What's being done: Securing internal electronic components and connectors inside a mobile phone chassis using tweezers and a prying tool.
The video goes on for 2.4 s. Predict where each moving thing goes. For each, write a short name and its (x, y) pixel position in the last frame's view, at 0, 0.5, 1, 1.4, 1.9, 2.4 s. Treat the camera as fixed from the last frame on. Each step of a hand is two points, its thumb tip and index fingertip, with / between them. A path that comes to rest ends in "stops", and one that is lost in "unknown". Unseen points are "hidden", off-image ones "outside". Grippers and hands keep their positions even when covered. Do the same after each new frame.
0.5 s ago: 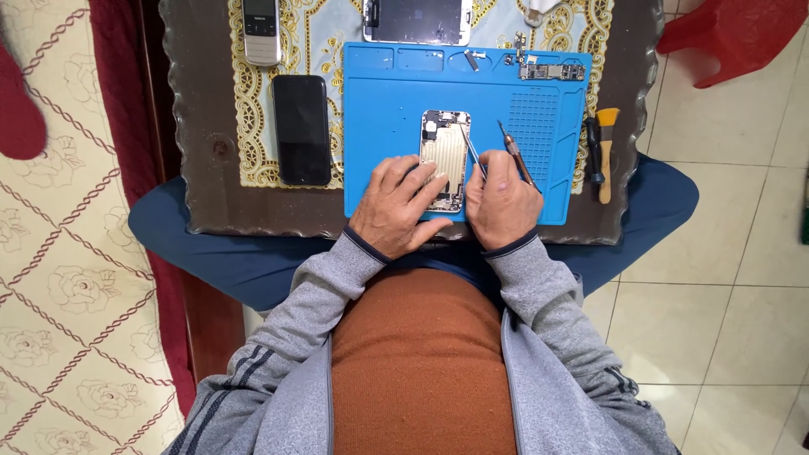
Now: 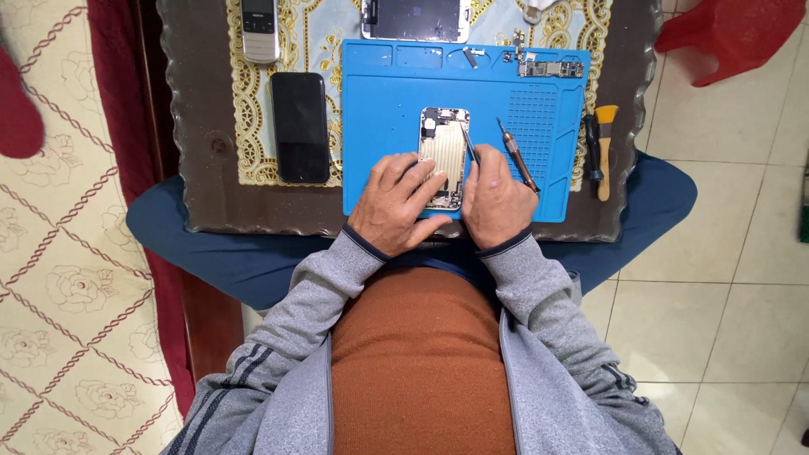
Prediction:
metal tweezers: (470, 147) (469, 145) (489, 144) (470, 149) stops
left hand: (453, 217)/(444, 173) (452, 217)/(445, 172) (451, 191)/(442, 165) (452, 182)/(452, 174) (453, 190)/(454, 174) (455, 186)/(470, 152)
right hand: (479, 164)/(479, 147) (477, 164)/(475, 142) (496, 167)/(502, 155) (476, 169)/(482, 159) (476, 164)/(479, 150) (470, 162)/(478, 150)

